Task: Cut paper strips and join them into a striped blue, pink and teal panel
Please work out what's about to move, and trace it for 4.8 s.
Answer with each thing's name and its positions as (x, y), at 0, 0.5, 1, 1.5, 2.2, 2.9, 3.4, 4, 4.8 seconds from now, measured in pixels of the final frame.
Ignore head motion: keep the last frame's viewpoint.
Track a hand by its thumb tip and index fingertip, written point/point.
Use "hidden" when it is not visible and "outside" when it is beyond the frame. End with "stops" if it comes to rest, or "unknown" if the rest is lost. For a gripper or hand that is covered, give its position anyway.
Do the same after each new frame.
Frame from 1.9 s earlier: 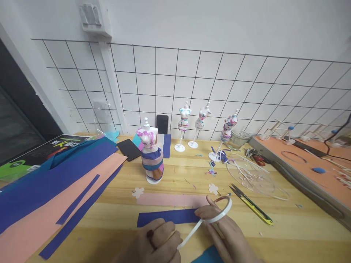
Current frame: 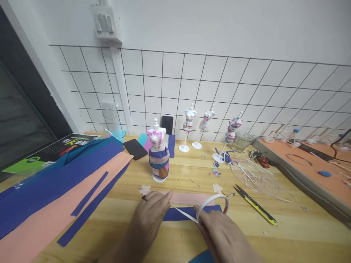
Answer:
thin roll of white double-sided tape: (213, 208) (208, 199) (214, 218) (220, 238) (220, 241) (215, 238) stops
left hand: (166, 204)/(177, 193) (165, 199)/(163, 209) (158, 201)/(153, 208) (148, 217)/(147, 218) (141, 222)/(140, 227) (138, 223)/(137, 227) (139, 220)/(136, 223) (138, 220)/(135, 222) (137, 221)/(134, 219)
right hand: (208, 230)/(195, 214) (198, 216)/(193, 202) (196, 208)/(203, 221) (198, 219)/(201, 232) (200, 232)/(205, 235) (194, 223)/(202, 226) (195, 222)/(201, 226) (194, 220)/(201, 223) (194, 219)/(201, 223)

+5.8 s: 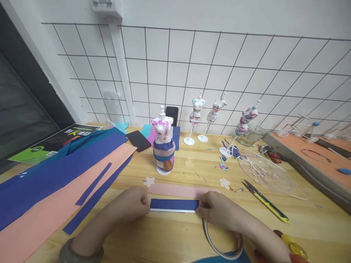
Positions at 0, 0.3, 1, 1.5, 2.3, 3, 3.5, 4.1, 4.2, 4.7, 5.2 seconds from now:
thin roll of white double-sided tape: (223, 235) (223, 234) (223, 235) (223, 235) (226, 235) (233, 228) (247, 227) (250, 229) (250, 231) (262, 234) (263, 231)
left hand: (142, 211)/(140, 212) (142, 211)/(140, 212) (142, 211)/(141, 213) (140, 207)/(138, 206) (182, 221)/(189, 216) (181, 221)/(191, 214) (183, 223)/(190, 217) (184, 222)/(190, 216) (184, 222)/(191, 215) (183, 220)/(194, 214) (184, 219)/(196, 211)
right hand: (203, 212)/(209, 215) (202, 211)/(208, 216) (202, 209)/(205, 218) (202, 210)/(203, 217) (205, 210)/(202, 213) (215, 210)/(217, 216) (227, 211)/(230, 216) (230, 212)/(236, 215) (231, 212)/(235, 214) (230, 212)/(239, 216) (236, 209)/(251, 217)

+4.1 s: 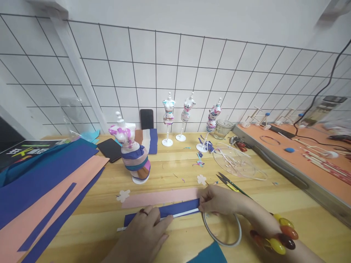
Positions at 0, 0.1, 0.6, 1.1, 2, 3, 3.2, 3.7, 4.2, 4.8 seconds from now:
thin roll of white double-sided tape: (222, 224) (222, 226) (230, 227) (232, 223) (233, 226) (233, 229) (233, 230) (233, 227) stops
left hand: (163, 233)/(169, 224) (162, 233)/(170, 223) (161, 231)/(172, 221) (162, 230)/(174, 218) (162, 230)/(174, 218) (159, 229)/(173, 219) (161, 228)/(172, 219) (156, 231)/(165, 223) stops
right hand: (205, 211)/(210, 212) (206, 210)/(209, 212) (204, 211)/(212, 213) (210, 206)/(223, 211) (213, 207)/(217, 212) (213, 206)/(219, 212) (214, 206)/(220, 214) (214, 204)/(215, 204) (185, 240)/(172, 224) (211, 231)/(199, 212)

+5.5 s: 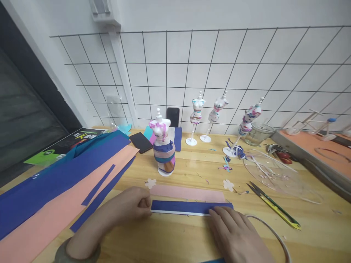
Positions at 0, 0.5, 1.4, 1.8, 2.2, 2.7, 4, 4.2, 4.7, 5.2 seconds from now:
wide dark blue paper strip: (190, 207) (190, 207) (193, 208) (197, 209) (197, 210) (199, 212) (197, 211) (196, 211) (187, 207) (189, 207)
white tape backing strip: (189, 213) (189, 213) (190, 213) (222, 218) (203, 218) (211, 222) (200, 224) (201, 225) (191, 218) (255, 220)
left hand: (147, 211)/(146, 213) (144, 208)/(143, 213) (160, 213)/(154, 219) (156, 203)/(148, 210) (157, 208)/(151, 211) (154, 211)/(144, 222) (147, 210)/(141, 218) (146, 207)/(140, 213) (146, 210)/(143, 213) (147, 209)/(142, 212)
right hand: (222, 227)/(210, 213) (210, 230)/(196, 223) (200, 232)/(188, 227) (175, 218)/(173, 223) (158, 210)/(157, 216) (156, 206)/(162, 221) (151, 211)/(159, 224) (153, 210)/(161, 224) (205, 213)/(216, 227) (295, 222)/(309, 241)

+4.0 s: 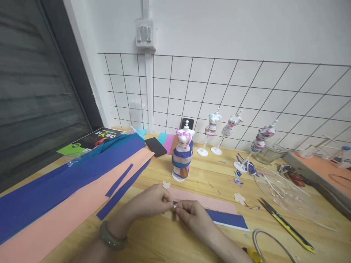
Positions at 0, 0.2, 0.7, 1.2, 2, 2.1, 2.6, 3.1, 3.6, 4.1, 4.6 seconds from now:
wide dark blue paper strip: (212, 216) (211, 216) (201, 211) (204, 212) stops
pale pink paper strip: (202, 200) (202, 200) (202, 200) (202, 200) (202, 200) (202, 200) (202, 200) (202, 200) (197, 199) (203, 203) (210, 215)
white tape backing strip: (219, 224) (221, 224) (212, 217) (270, 229) (293, 220) (293, 220) (293, 220) (293, 220) hidden hidden hidden
left hand: (168, 206)/(164, 213) (166, 204)/(162, 209) (164, 208)/(162, 210) (165, 208)/(161, 209) (167, 207)/(162, 208) (167, 207)/(161, 208) (169, 208)/(160, 208) (168, 198)/(156, 202) (164, 179)/(163, 187) (177, 192)/(181, 192) (181, 202)/(180, 206)
right hand: (171, 208)/(177, 222) (173, 208)/(179, 222) (220, 217)/(230, 234) (308, 241)/(323, 262) outside unknown

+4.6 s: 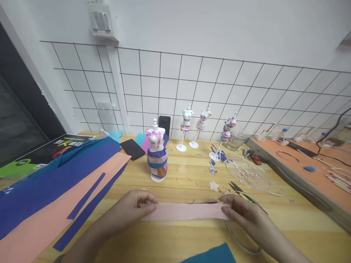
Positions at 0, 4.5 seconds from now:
pale pink paper strip: (185, 212) (186, 220)
left hand: (156, 206)/(156, 210) (147, 220)/(144, 217)
right hand: (222, 207)/(218, 206) (221, 213)/(224, 223)

